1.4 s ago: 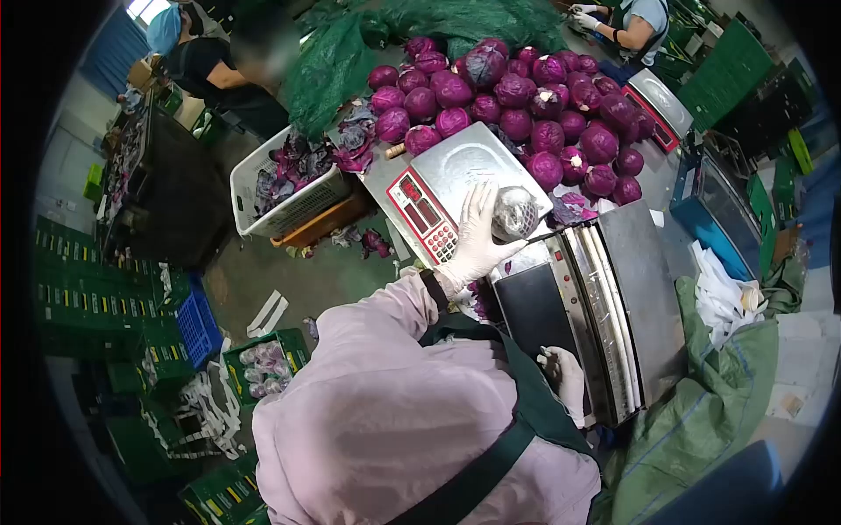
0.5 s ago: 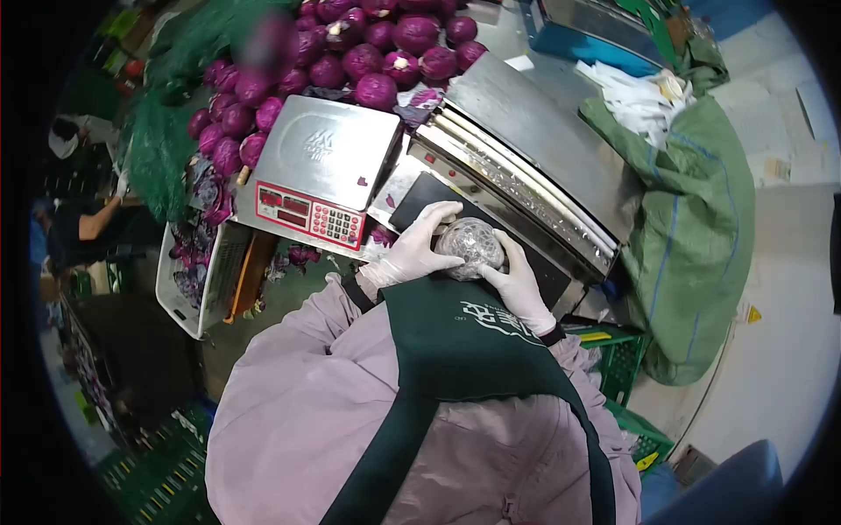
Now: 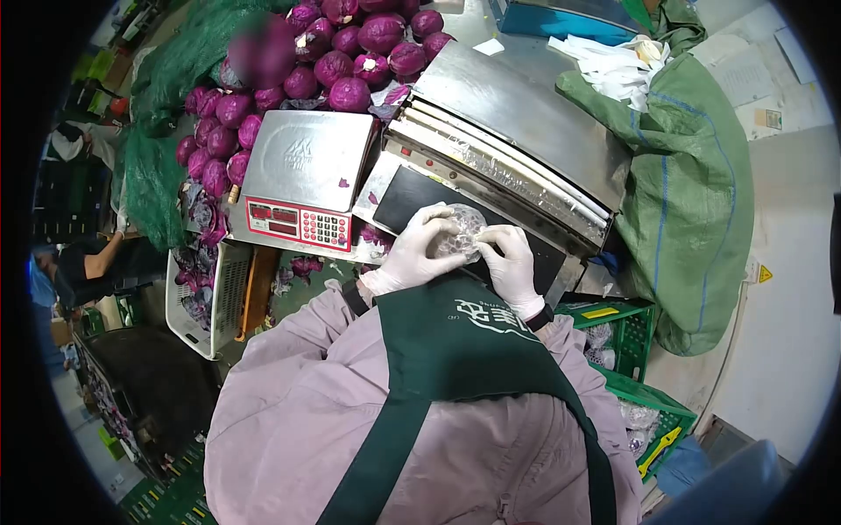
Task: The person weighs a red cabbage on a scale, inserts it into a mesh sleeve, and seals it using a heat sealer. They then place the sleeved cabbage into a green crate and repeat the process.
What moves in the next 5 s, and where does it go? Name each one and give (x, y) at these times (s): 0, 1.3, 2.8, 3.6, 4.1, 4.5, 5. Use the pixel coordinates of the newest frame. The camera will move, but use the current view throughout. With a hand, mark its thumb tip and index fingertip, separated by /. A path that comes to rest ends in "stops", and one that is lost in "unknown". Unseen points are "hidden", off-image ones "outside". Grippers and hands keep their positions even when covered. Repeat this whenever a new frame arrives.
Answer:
red cabbage in white mesh sleeve: (459, 235) (476, 253) (467, 254) (473, 250) (474, 252) (481, 267) (479, 257)
left hand: (459, 255)/(455, 231) (368, 185)/(371, 190) (467, 235)/(461, 242) (453, 219)/(449, 230) (470, 221)/(463, 240) (419, 184)/(420, 221) (487, 242)/(486, 229)
right hand: (479, 247)/(481, 238) (523, 255)/(518, 260) (471, 253)/(480, 241) (497, 235)/(501, 236) (476, 260)/(478, 211) (475, 276)/(480, 236) (499, 240)/(497, 234)

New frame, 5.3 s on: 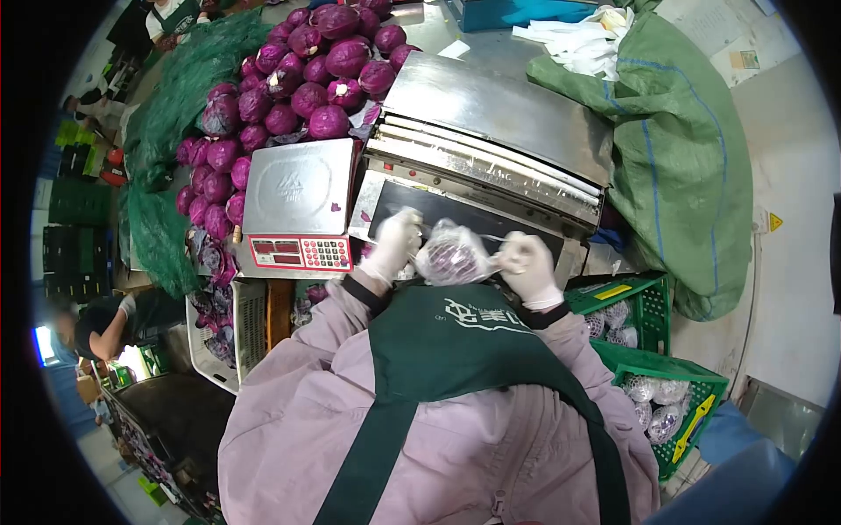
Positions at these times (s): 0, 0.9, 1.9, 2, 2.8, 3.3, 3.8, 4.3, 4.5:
red cabbage in white mesh sleeve: (452, 257) (462, 258) (471, 265) (474, 266) (461, 264) (472, 265) (481, 286) (483, 279) (474, 276)
left hand: (406, 209)/(409, 220) (455, 270)/(455, 253) (467, 253)/(463, 254) (475, 260)/(472, 248) (460, 226)/(458, 232) (475, 242)/(475, 226) (493, 260)/(499, 263) (494, 234)/(498, 247) (490, 216)/(495, 231)
right hand: (518, 239)/(520, 253) (476, 269)/(484, 257) (494, 248)/(494, 252) (502, 242)/(498, 249) (466, 245)/(469, 240) (496, 229)/(491, 244) (577, 200)/(569, 209) (495, 262)/(509, 259) (486, 269)/(499, 259)

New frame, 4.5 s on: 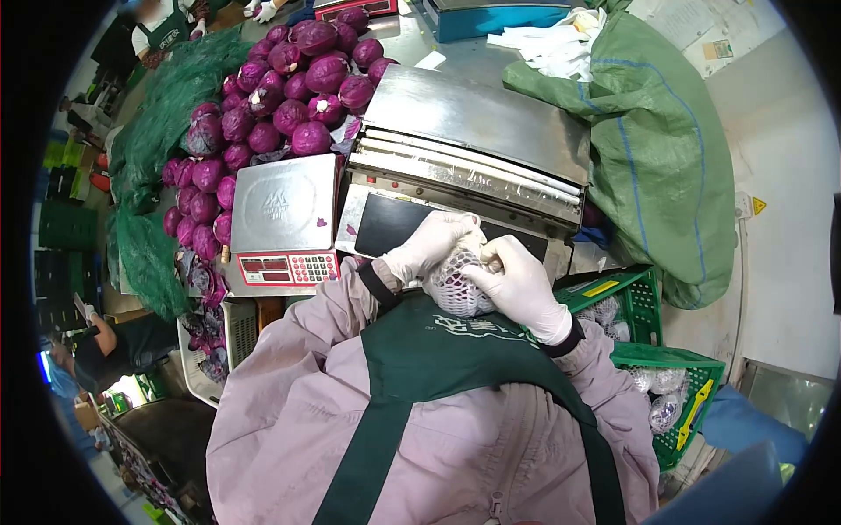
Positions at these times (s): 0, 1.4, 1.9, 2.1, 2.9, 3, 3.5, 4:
red cabbage in white mesh sleeve: (461, 281) (503, 269) (483, 268) (479, 270) (487, 277) (492, 277) (495, 295) (459, 252)
left hand: (473, 221)/(479, 236) (457, 254)/(456, 260) (474, 270)/(472, 254) (463, 268)/(459, 261) (445, 247)/(453, 253) (445, 244)/(461, 248) (454, 279)/(453, 263) (417, 227)/(443, 216)
right hand: (472, 272)/(484, 262) (559, 239)/(503, 233) (510, 254)/(487, 238) (504, 264)/(491, 239) (519, 260)/(491, 247) (532, 260)/(498, 251) (539, 258)/(497, 257) (502, 236)/(513, 205)

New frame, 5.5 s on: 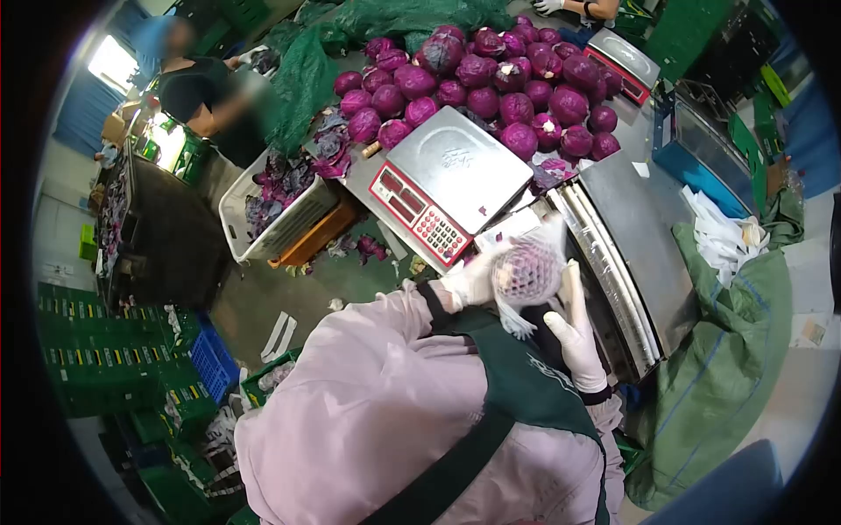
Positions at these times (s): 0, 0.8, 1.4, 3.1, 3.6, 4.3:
red cabbage in white mesh sleeve: (527, 270) (456, 173) (469, 172) (662, 259) (593, 326) (525, 331)
left hand: (511, 244)/(531, 248) (427, 136)/(405, 128) (468, 160)/(464, 154) (654, 237)/(680, 228) (589, 303)/(564, 316) (523, 299)/(514, 293)
right hand: (550, 313)/(573, 263) (575, 319)/(566, 303) (578, 316)/(569, 301) (683, 292)/(692, 263) (625, 344)/(600, 343) (555, 383)/(544, 382)

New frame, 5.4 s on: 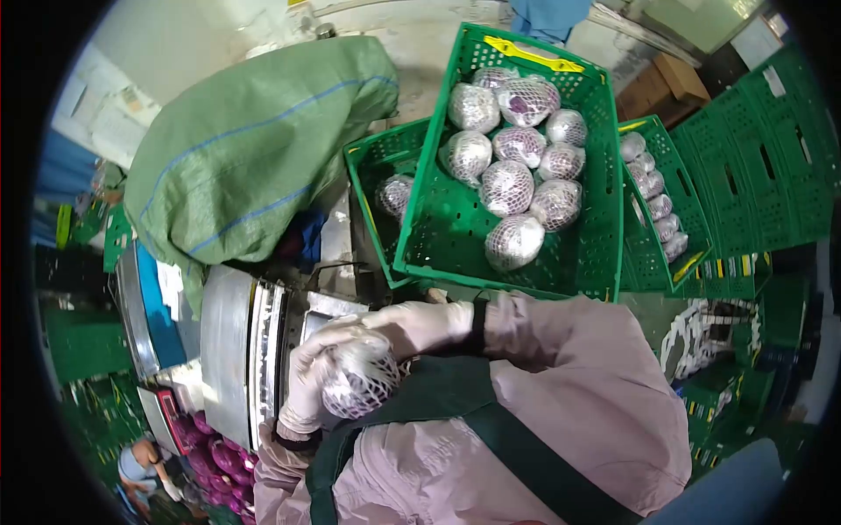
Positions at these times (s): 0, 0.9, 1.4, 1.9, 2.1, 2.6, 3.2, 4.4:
red cabbage in white mesh sleeve: (357, 375) (467, 220) (476, 210) stops
red cabbage in white mesh sleeve: (528, 101) (521, 100) (519, 105) (562, 90) (571, 95) (565, 104) stops
red cabbage in white mesh sleeve: (566, 129) (566, 129) (566, 129) (566, 129) (566, 129) (567, 126) (547, 129) (552, 128)
left hand: (341, 362)/(359, 338) (478, 235)/(476, 213) (484, 203)/(490, 184) (471, 159)/(476, 156) (479, 178)/(486, 167) (480, 183)/(488, 173) (480, 186)/(490, 175) (469, 173)/(479, 166)
right hand: (371, 350)/(340, 351) (509, 98)/(541, 85) (547, 88)/(529, 91) (597, 95)/(565, 76) (607, 106)/(583, 106) (570, 106)/(579, 111) (547, 105)/(540, 110) (539, 111)/(546, 99)

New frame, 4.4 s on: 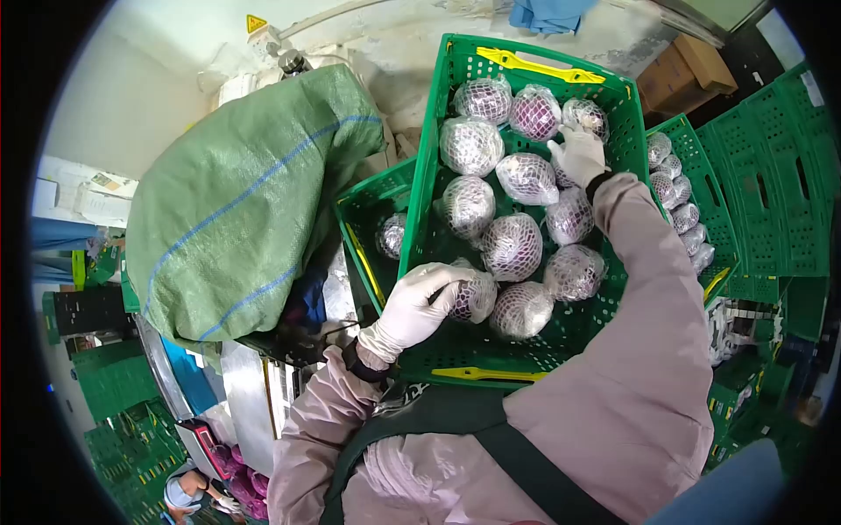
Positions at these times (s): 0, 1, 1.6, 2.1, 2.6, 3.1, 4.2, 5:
red cabbage in white mesh sleeve: (470, 295) (470, 295) (470, 295) (464, 262) (459, 267) stops
red cabbage in white mesh sleeve: (574, 273) (567, 292) (574, 305) (573, 300) (579, 287) stops
left hand: (456, 286)/(468, 276) (479, 355)/(481, 337) (487, 352)/(493, 331) (501, 290)/(480, 273) (477, 347)/(481, 320) (452, 345)/(454, 332) (445, 337)/(449, 333) (447, 337)/(450, 330)
right hand: (550, 144)/(559, 125) (555, 290)/(572, 254) (553, 297)/(572, 275) (545, 317)/(547, 255) (480, 272)/(491, 228) (459, 257)/(469, 209) (565, 136)/(554, 133) (543, 292)/(548, 286)

